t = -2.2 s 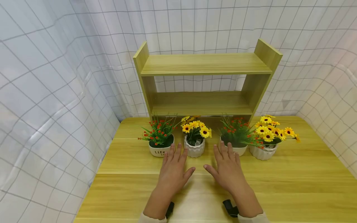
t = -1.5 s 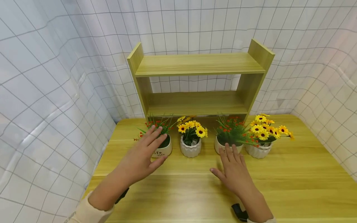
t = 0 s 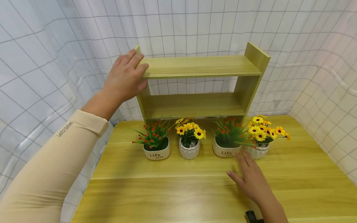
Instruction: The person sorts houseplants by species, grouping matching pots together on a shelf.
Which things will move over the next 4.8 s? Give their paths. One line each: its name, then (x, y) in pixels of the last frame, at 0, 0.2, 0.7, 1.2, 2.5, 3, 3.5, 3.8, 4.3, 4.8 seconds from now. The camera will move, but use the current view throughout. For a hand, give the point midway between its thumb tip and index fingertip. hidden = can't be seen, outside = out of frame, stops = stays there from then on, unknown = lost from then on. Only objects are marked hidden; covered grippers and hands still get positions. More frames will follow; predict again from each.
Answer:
left hand: (140, 73) (140, 77) (139, 79) (139, 79) (132, 66) (127, 74) (133, 82) (133, 85) stops
right hand: (226, 162) (229, 162) (238, 159) (254, 154) (257, 145) (255, 144) stops

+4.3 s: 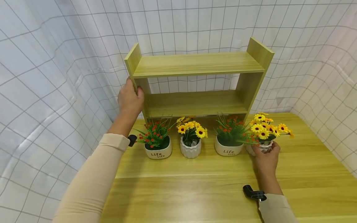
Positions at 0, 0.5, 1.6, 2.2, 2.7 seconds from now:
yellow sunflowers in white ribbed pot with twine: (261, 141) (261, 141) (280, 133) (282, 123) (275, 107)
right hand: (257, 141) (257, 141) (276, 135) (277, 126) (269, 110)

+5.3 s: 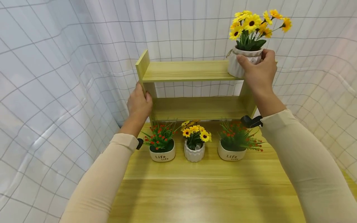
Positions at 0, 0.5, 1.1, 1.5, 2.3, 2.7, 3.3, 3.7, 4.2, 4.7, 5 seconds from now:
right hand: (241, 53) (237, 51) (237, 49) (242, 53) (224, 117) (210, 137) (198, 146) (194, 149) (191, 149) (191, 146) (191, 144)

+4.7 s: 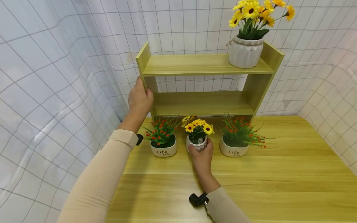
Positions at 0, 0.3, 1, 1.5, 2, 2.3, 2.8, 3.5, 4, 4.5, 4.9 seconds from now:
yellow sunflowers in white ribbed pot: (196, 139) (196, 139) (197, 138) (198, 137) (197, 135) (198, 134) (200, 129) (203, 116) (205, 100) (204, 82) (200, 69)
right hand: (193, 142) (193, 140) (193, 140) (194, 140) (194, 137) (194, 135) (196, 131) (200, 119) (201, 103) (203, 86) (199, 74)

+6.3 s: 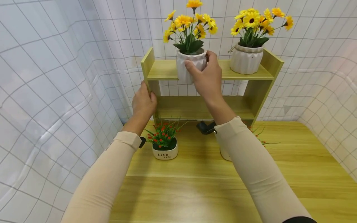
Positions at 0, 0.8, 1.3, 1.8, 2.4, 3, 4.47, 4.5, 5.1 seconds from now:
yellow sunflowers in white ribbed pot: (191, 52) (179, 48) (174, 46) (169, 45) stops
right hand: (188, 57) (176, 54) (170, 53) (167, 52) (178, 70) (195, 113) (236, 153) stops

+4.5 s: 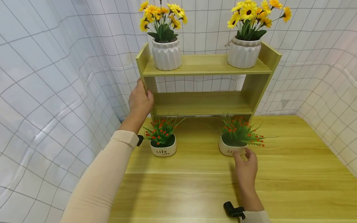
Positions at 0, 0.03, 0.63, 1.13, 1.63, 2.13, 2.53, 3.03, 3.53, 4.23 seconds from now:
red-flowered grass plant in oval Life pot: (234, 139) (234, 139) (234, 138) (234, 136) (234, 135) (235, 134) (235, 133) (237, 135) (239, 135) (241, 136)
right hand: (235, 149) (235, 149) (233, 148) (231, 144) (231, 139) (229, 138) (229, 138) (230, 140) (232, 140) (234, 141)

